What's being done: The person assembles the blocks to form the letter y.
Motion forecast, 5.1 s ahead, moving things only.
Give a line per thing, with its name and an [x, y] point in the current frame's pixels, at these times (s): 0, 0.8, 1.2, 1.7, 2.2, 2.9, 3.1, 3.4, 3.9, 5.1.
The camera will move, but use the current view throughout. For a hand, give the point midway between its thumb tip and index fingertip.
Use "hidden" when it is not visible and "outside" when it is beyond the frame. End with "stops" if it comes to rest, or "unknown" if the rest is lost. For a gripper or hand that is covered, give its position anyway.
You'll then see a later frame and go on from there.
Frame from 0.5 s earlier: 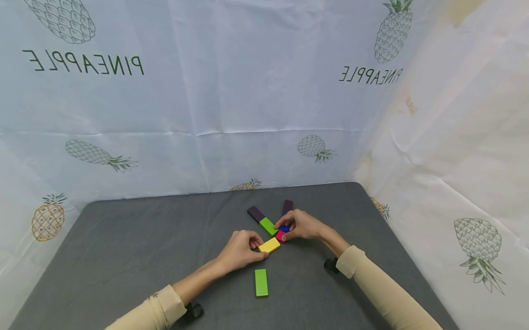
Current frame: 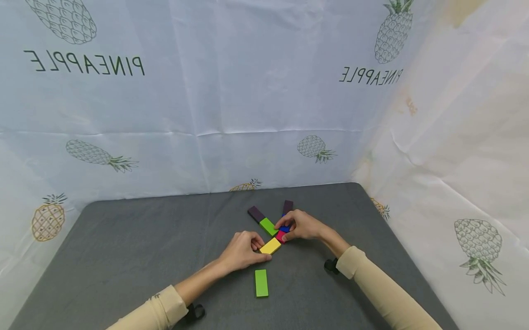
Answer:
green block: [261, 283] [261, 283] [261, 283] [261, 283] [261, 283] [261, 283] [261, 283] [261, 283] [262, 281] [266, 270]
left hand: [267, 255] [270, 258] [272, 257] [273, 258] [272, 258] [262, 278] [261, 285] [260, 288] [260, 287] [265, 273]

